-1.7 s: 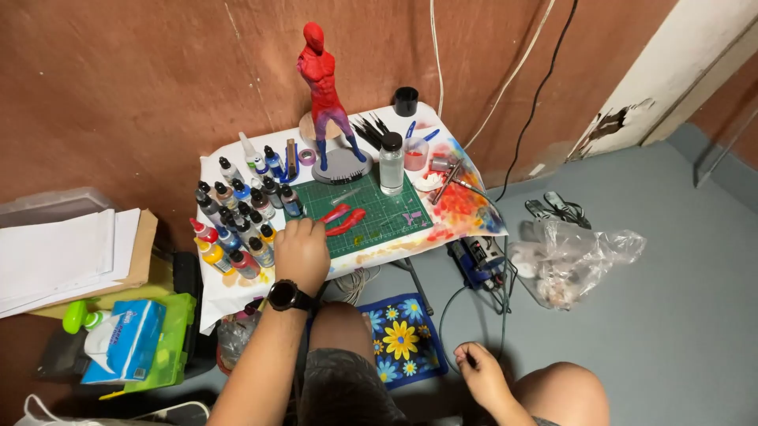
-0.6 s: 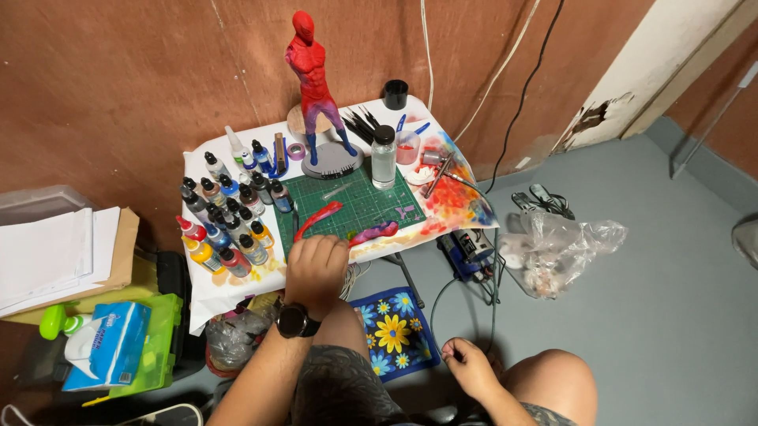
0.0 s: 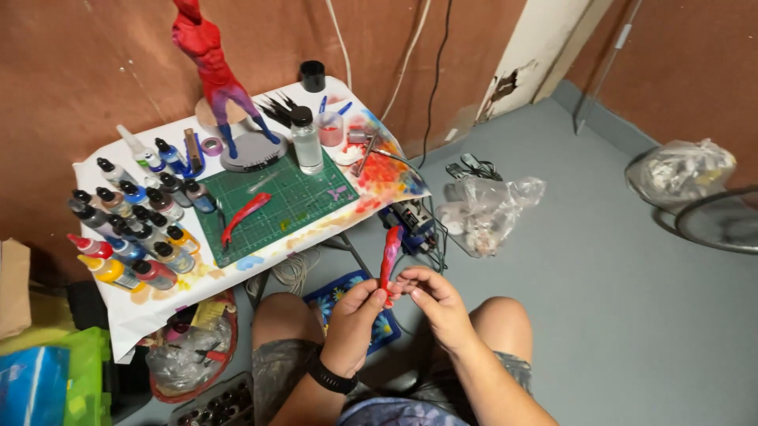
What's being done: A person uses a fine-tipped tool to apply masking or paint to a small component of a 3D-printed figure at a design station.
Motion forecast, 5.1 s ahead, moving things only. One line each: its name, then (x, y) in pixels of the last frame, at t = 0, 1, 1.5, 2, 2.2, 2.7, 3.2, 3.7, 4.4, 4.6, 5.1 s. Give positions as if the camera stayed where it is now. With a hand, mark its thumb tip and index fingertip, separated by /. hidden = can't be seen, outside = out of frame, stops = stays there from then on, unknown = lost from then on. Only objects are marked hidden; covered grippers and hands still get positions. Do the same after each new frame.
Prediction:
red and blue figure arm: (390, 260) (413, 281) (394, 293) (385, 287) (383, 285) (389, 291) (395, 291) (405, 299) (399, 286) (376, 279) (360, 293)
left hand: (383, 290)/(396, 287) (381, 298)/(378, 288) (384, 286)/(386, 267) (379, 286)/(371, 258) (376, 286)/(366, 259) (398, 297)/(396, 275) (401, 301)/(394, 291) (413, 314)/(398, 296) (407, 301)/(391, 286) (383, 290)/(374, 279) (365, 284)/(363, 277)
right hand: (414, 290)/(406, 274) (423, 284)/(406, 287) (415, 295)/(394, 305) (389, 320)/(387, 294) (394, 313)/(391, 291) (401, 302)/(389, 303) (422, 292)/(411, 294) (418, 304)/(423, 296) (417, 278)/(414, 275) (382, 250)/(379, 247) (216, 216)/(213, 218)

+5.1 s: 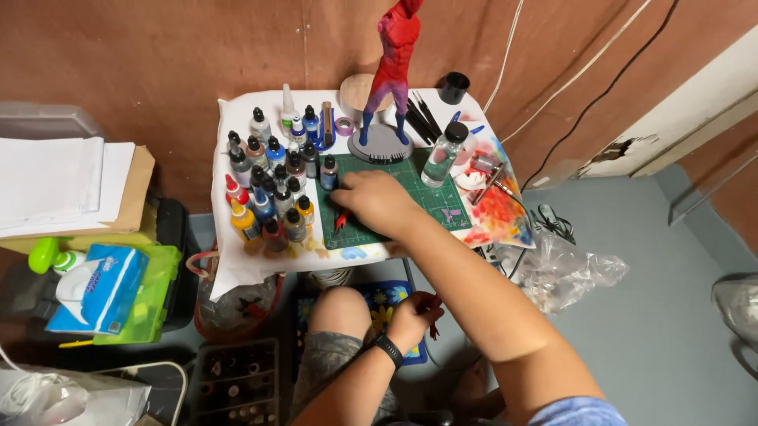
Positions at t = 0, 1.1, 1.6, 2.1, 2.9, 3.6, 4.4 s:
red and blue figure arm: (431, 317) (442, 285) (520, 253) (557, 284) (552, 281) stops
black tweezers: hidden (488, 198) (631, 285) (651, 299) (632, 289) (592, 299) (588, 289)
left hand: (443, 311)/(441, 303) (443, 294)/(439, 283) (521, 269)/(517, 256) (558, 299)/(557, 289) (555, 299)/(548, 283) (556, 302)/(546, 287) (549, 294)/(543, 287)
right hand: (344, 199)/(340, 199) (472, 195)/(472, 185) (613, 289)/(616, 278) (627, 297)/(637, 289) (618, 287)/(617, 285) (563, 282)/(565, 275) (567, 288)/(564, 294)

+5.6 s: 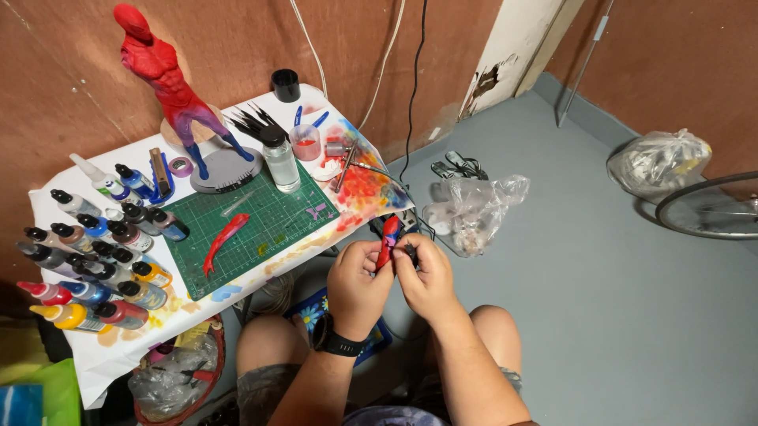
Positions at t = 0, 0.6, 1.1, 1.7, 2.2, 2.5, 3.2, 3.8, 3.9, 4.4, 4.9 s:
red and blue figure arm: (387, 243) (388, 243) (383, 244) (390, 251) (387, 251) (384, 249) (376, 238) (296, 242) (301, 240) (301, 241) (332, 248)
black tweezers: (412, 254) (415, 257) (419, 258) (425, 256) (421, 259) (419, 259) (422, 256) (367, 213) (346, 200) (330, 196) (427, 218)
purple masking tape strip: (390, 241) (390, 244) (391, 242) (399, 246) (395, 250) (393, 250) (396, 251) (346, 223) (331, 215) (321, 211) (318, 212)
left hand: (384, 259)/(380, 248) (386, 260)/(380, 248) (382, 257)/(376, 247) (394, 266)/(382, 250) (384, 262)/(383, 255) (382, 262)/(380, 255) (371, 256)/(373, 250) (293, 262)/(299, 255) (297, 262)/(301, 254) (297, 259)/(305, 254) (327, 271)/(334, 266)
right hand: (399, 246)/(396, 246) (401, 248)/(399, 250) (396, 255)/(406, 240) (402, 245)/(406, 246) (399, 250)/(404, 253) (398, 252)/(403, 255) (407, 252)/(409, 253) (348, 220)/(352, 212) (331, 211)/(336, 201) (326, 207)/(329, 184) (430, 209)/(406, 224)

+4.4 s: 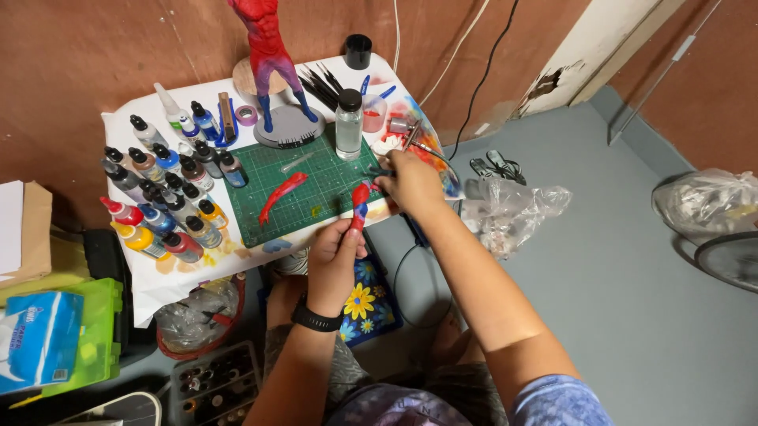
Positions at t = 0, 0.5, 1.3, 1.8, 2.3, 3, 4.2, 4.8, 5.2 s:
red and blue figure arm: (359, 209) (394, 223) (420, 243) (432, 245) (432, 253) stops
black tweezers: (386, 172) (495, 211) (486, 262) (484, 267) (464, 282) (462, 290) (461, 290) stops
left hand: (354, 227)/(360, 223) (386, 244)/(391, 241) (404, 256)/(425, 260) (425, 266)/(425, 259) (432, 268)/(423, 258) (431, 270)/(425, 265) (430, 270)/(427, 266) (428, 268)/(426, 264) (431, 267)/(421, 259)
right hand: (380, 182)/(387, 159) (501, 203)/(471, 213) (482, 255)/(457, 253) (453, 253)/(459, 250) (445, 257)/(445, 253) (447, 263)/(448, 259) (447, 263)/(447, 259) (447, 261)/(446, 258) (444, 256)/(441, 255)

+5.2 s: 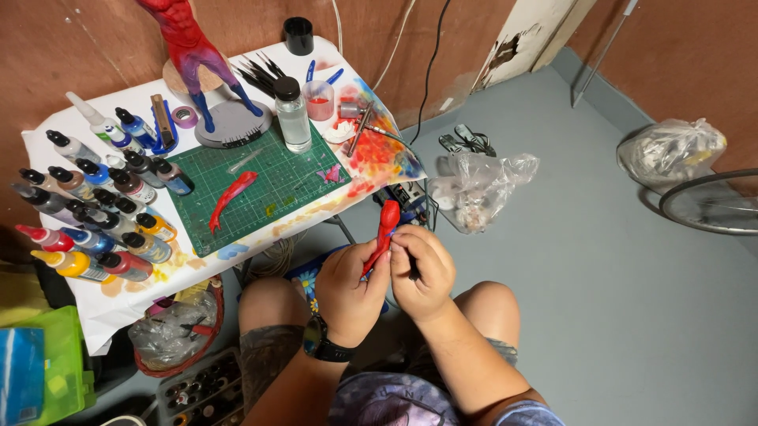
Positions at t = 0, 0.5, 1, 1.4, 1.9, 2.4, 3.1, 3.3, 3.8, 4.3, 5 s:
red and blue figure arm: (384, 235) (394, 236) (403, 239) (393, 242) (400, 241) (402, 241) (398, 240) stops
black tweezers: (413, 266) (429, 254) (426, 256) (435, 268) (430, 273) (431, 273) (428, 274) (427, 273) (426, 270) (425, 270) (426, 263)
left hand: (389, 251)/(377, 245) (391, 254)/(381, 245) (393, 258)/(391, 249) (396, 257)/(385, 247) (402, 260)/(390, 250) (402, 261)/(390, 252) (400, 260)/(389, 253) (399, 259)/(389, 253) stops
right hand: (397, 239)/(394, 238) (403, 238)/(407, 242) (410, 238)/(411, 247) (410, 249)/(415, 243) (409, 246)/(410, 244) (411, 246)/(411, 245) (409, 245)/(409, 245) (408, 244)/(408, 244) (404, 243)/(405, 235) (403, 239)/(399, 234) (402, 240)/(404, 239)

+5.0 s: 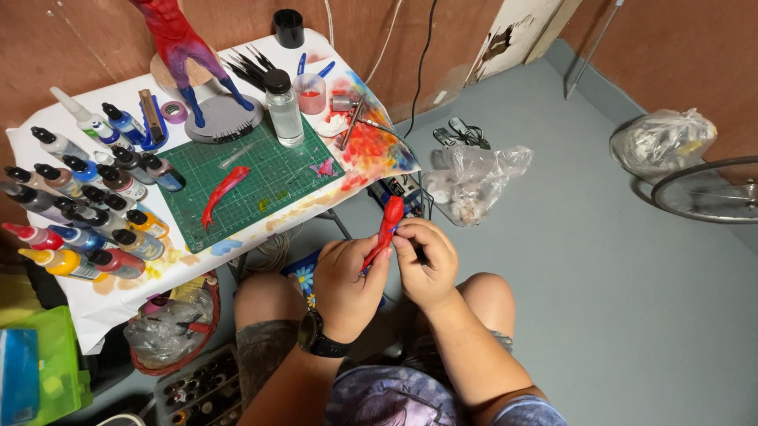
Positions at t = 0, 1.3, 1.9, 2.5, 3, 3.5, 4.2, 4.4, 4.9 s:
red and blue figure arm: (386, 231) (389, 230) (381, 224) (378, 218) (353, 163) (345, 153) (344, 163) (343, 163) (349, 170)
black tweezers: (420, 254) (415, 244) (413, 246) (412, 247) (406, 181) (392, 161) (393, 169) stops
purple masking tape strip: hidden hidden (393, 230) (387, 232) (372, 175) hidden hidden hidden hidden
left hand: (389, 248)/(378, 240) (385, 249)/(380, 237) (383, 244)/(374, 233) (371, 235)/(377, 231) (352, 186)/(351, 175) (340, 171)/(343, 165) (336, 174)/(346, 181) (336, 175)/(345, 180) (341, 181)/(350, 180)
right hand: (396, 232)/(398, 231) (401, 228)/(401, 235) (397, 232)/(397, 240) (396, 233)/(395, 241) (390, 172)/(384, 161) (355, 160)/(356, 158) (353, 171)/(353, 170) (356, 172)/(351, 166) (358, 171)/(358, 167)

